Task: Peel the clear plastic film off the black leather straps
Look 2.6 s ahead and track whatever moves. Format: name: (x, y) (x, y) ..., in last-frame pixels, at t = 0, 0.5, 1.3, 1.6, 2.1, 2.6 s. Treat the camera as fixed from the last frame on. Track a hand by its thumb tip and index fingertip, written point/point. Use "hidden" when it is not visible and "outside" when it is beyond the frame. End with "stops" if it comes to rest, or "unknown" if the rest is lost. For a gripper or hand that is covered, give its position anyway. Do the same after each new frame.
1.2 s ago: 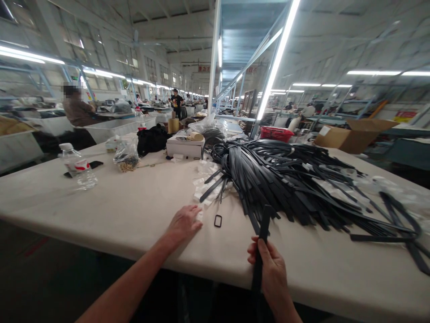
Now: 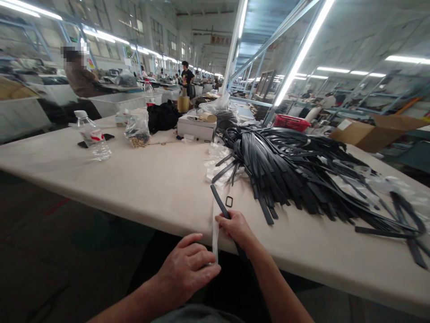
black leather strap: (227, 216) (235, 221) (241, 221) (243, 220) (245, 220) (245, 262)
clear plastic sleeve: (216, 233) (218, 223) (222, 234) (225, 238) (223, 238) (214, 210)
left hand: (213, 269)/(219, 270) (214, 239)/(213, 231) (230, 254)/(227, 247) (234, 277)/(229, 277) (234, 267)/(234, 276) (220, 218)/(217, 227)
right hand: (216, 217)/(219, 222) (221, 216)/(223, 220) (227, 222)/(228, 227) (230, 221)/(231, 225) (233, 219)/(234, 224) (245, 267)/(243, 286)

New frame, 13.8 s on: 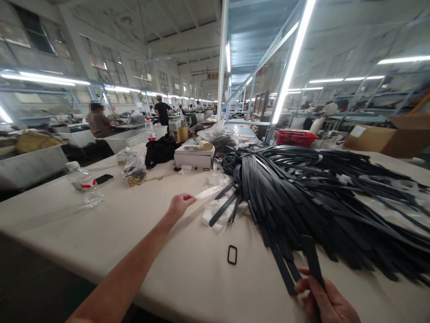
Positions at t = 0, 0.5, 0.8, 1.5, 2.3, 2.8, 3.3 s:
black leather strap: (316, 274) (222, 301) (219, 276) (224, 289) outside outside outside
clear plastic sleeve: (210, 192) (197, 252) (201, 284) (216, 257) (219, 292) (222, 283) (217, 277)
left hand: (197, 199)/(194, 203) (186, 290)/(183, 295) (192, 316)/(197, 300) outside outside outside outside
right hand: (310, 277)/(302, 270) (214, 278)/(203, 277) (204, 263)/(200, 268) (214, 283)/(207, 286) outside outside outside

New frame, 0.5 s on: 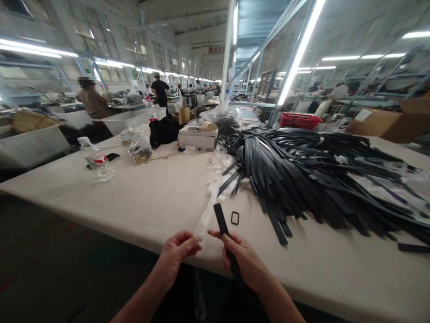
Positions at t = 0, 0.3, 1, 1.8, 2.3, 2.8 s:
black leather strap: (228, 247) (226, 231) (230, 238) (266, 267) outside (263, 313)
clear plastic sleeve: (207, 214) (211, 236) (223, 217) (227, 240) (229, 234) (225, 230)
left hand: (199, 239)/(196, 243) (206, 254)/(208, 246) (227, 259)/(229, 270) (233, 260)/(235, 263) (245, 263)/(241, 271) (245, 261)/(241, 263)
right hand: (222, 231)/(212, 233) (213, 221)/(209, 226) (222, 234)/(216, 237) (261, 266)/(251, 280) outside (262, 321)/outside

